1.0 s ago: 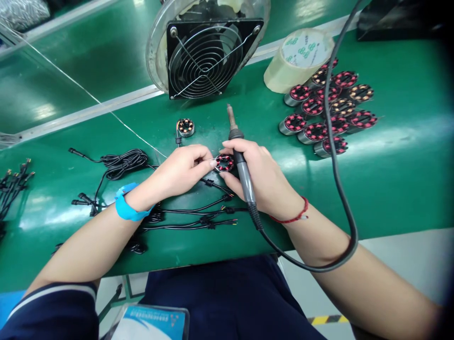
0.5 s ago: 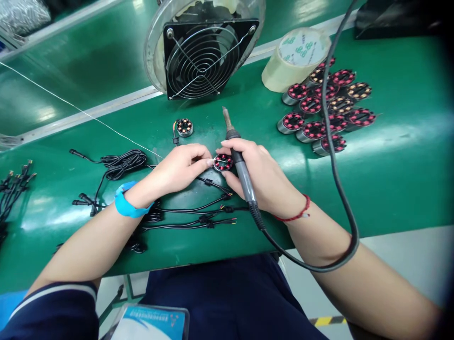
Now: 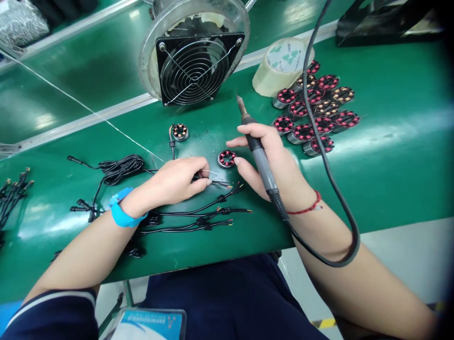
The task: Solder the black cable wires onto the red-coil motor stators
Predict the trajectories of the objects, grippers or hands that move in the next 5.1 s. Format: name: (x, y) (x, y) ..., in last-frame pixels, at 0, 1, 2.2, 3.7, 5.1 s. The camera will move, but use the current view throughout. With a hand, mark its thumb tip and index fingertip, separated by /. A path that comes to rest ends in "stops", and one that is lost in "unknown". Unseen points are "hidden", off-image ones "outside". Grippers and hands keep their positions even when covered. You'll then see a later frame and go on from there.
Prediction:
soldering iron: (262, 162) (266, 167) (297, 176) (282, 186) (242, 161)
thin silver solder wire: (103, 118) (99, 126) (87, 142) (103, 143) (96, 128)
left hand: (207, 181)/(204, 180) (209, 159)/(211, 169) (205, 161)/(206, 165) stops
right hand: (239, 161)/(236, 133) (227, 159)/(236, 132) (249, 162)/(248, 142) (243, 167)/(238, 143) (214, 162)/(214, 134)

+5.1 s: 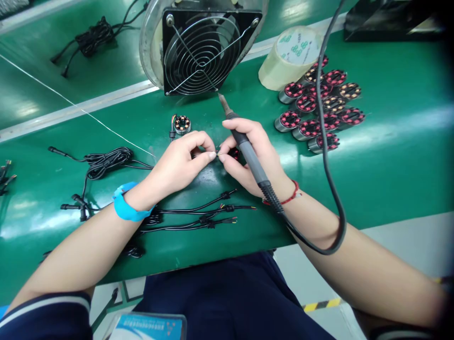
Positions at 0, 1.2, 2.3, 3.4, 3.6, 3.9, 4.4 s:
soldering iron: (250, 157) (302, 181) (314, 202) (237, 161) (241, 166) (242, 164) (254, 159)
red-coil motor stator: (234, 154) (232, 156) (232, 156) (225, 152) (224, 151) (227, 152) (231, 153)
thin silver solder wire: (89, 115) (95, 129) (106, 133) (90, 126) (86, 125) (86, 128) (91, 116)
left hand: (213, 155)/(212, 158) (206, 160)/(210, 165) (205, 159)/(208, 164) (208, 153)/(210, 159) (208, 151)/(210, 157) (204, 149)/(206, 151) (208, 156)/(212, 161)
right hand: (219, 157)/(220, 127) (258, 165)/(255, 146) (257, 185)/(267, 171) (224, 153)/(213, 134) (224, 158)/(214, 137) (221, 157)/(212, 136) (219, 155)/(219, 129)

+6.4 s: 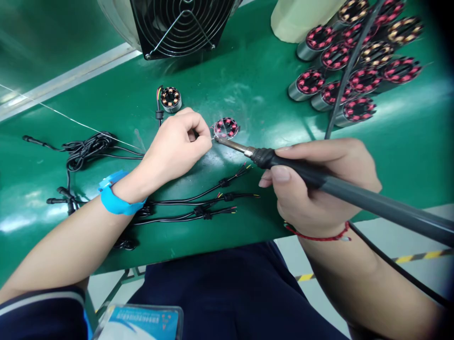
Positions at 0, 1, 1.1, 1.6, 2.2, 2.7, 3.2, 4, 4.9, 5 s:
soldering iron: (340, 189) (309, 151) (284, 140) (243, 144) (240, 143) (230, 145) (246, 124) (273, 127) (270, 118) (268, 120)
red-coil motor stator: (226, 129) (223, 129) (222, 130) (221, 130) (222, 136) (207, 130) (187, 122) (93, 58) outside outside
bundled black cable: (90, 149) (86, 149) (84, 149) (81, 151) (72, 152) (77, 151) (55, 155) (65, 152) (76, 104) (78, 101)
thin silver solder wire: (71, 119) (60, 115) (56, 113) (49, 110) (23, 125) (29, 110) outside outside hidden hidden
left hand: (201, 141)/(204, 147) (202, 140)/(205, 147) (202, 140)/(205, 146) (202, 140)/(206, 144) (195, 133)/(193, 139) (203, 131)/(198, 144) (173, 126)/(173, 137) (134, 84)/(122, 83) (88, 104)/(84, 113) (100, 117)/(91, 115)
right hand: (262, 170)/(271, 155) (242, 125)/(226, 105) (234, 126)/(218, 105) (223, 136)/(206, 118) (218, 145)/(208, 109) (214, 139)/(201, 115) (224, 126)/(221, 87) (241, 117)/(236, 89) (238, 113)/(236, 88) (237, 115)/(234, 90)

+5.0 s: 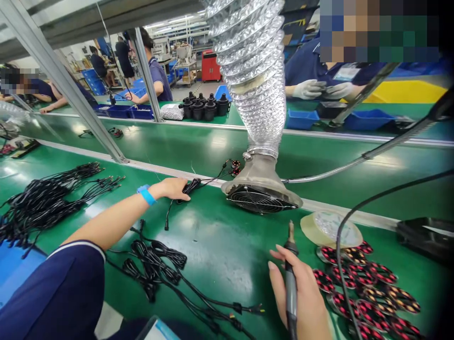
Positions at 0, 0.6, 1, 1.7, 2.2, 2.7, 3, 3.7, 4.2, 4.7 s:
soldering iron: (291, 286) (298, 296) (286, 295) (295, 309) (311, 306) (342, 329) (369, 326) (265, 276) (261, 278) (266, 279)
bundled black cable: (189, 187) (179, 174) stops
bundled black cable: (165, 255) (165, 255) (165, 255) (163, 249) (166, 225) (168, 210) stops
red-coil motor stator: (323, 280) (323, 280) (323, 280) (323, 280) (323, 280) (323, 280) (323, 280) (323, 280) (245, 259) (251, 259)
thin silver solder wire: hidden (147, 162) (186, 189) (126, 187) (126, 187) (126, 187) (174, 179) (176, 184) (179, 184) (181, 186)
left hand: (190, 195)/(184, 188) (186, 199)/(183, 206) (241, 268)/(223, 270) (148, 258)/(163, 239) (160, 224)/(160, 217) (212, 251)/(218, 239) (221, 256)/(218, 255) (238, 245)/(231, 247) (236, 254)/(231, 262) (244, 246)/(237, 254)
right hand: (271, 264)/(274, 249) (279, 265)/(278, 252) (266, 270)/(264, 252) (267, 276)/(268, 257) (282, 275)/(285, 255) (317, 290)/(310, 263) (343, 306)/(340, 281) (256, 273)/(251, 245) (244, 268)/(251, 246) (243, 266)/(254, 247)

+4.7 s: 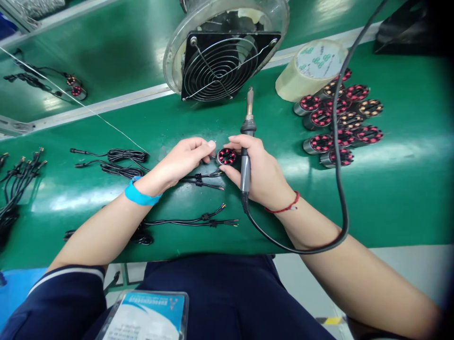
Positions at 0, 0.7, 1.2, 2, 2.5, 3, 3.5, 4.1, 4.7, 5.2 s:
soldering iron: (245, 165) (261, 160) (246, 160) (242, 166) (255, 164) (260, 164) (259, 167) (304, 196) (300, 203) (301, 201)
thin silver solder wire: (103, 119) (112, 112) (111, 122) (120, 109) (126, 97) (107, 117) (104, 115) (112, 110) (121, 120) (122, 119)
left hand: (216, 148)/(211, 161) (228, 161)/(219, 157) (210, 151)/(208, 152) (217, 151)/(212, 160) (206, 167)/(205, 170) (219, 153)/(217, 167) (224, 164)/(216, 177) (213, 156)/(211, 162) stops
right hand: (221, 168)/(226, 141) (222, 168)/(243, 133) (220, 162)/(231, 136) (224, 166)/(222, 142) (237, 164)/(233, 137) (226, 162)/(241, 136) (224, 167)/(239, 141) (257, 173)/(261, 156) (252, 184)/(260, 177) (255, 183)/(266, 172)

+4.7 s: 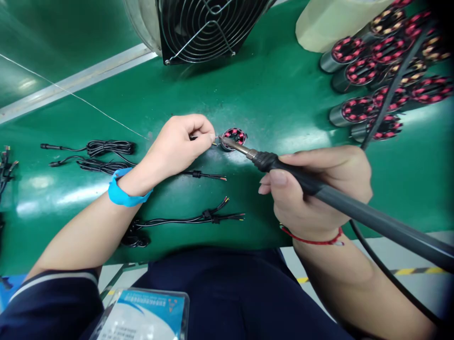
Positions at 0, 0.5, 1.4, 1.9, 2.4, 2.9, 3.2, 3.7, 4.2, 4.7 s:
soldering iron: (333, 198) (336, 196) (253, 146) (254, 150) (258, 148) (340, 225) (333, 222) (334, 221) (338, 216) (289, 165)
thin silver solder wire: (85, 102) (87, 101) (71, 94) (62, 89) (70, 77) (83, 92) (91, 101) (95, 103) (93, 101) (89, 99)
left hand: (210, 137)/(208, 146) (211, 136)/(209, 146) (206, 135)/(210, 141) (205, 135)/(205, 139) (205, 142)/(211, 149) (205, 146)/(208, 151) (208, 143)/(208, 149) stops
right hand: (262, 174)/(273, 163) (266, 173)/(282, 156) (227, 137)/(216, 107) (223, 141)/(219, 108) (224, 138)/(225, 103) (260, 186)/(273, 173) (257, 188)/(267, 174) (258, 187)/(268, 172) (262, 183)/(276, 162) (240, 146)/(227, 122)

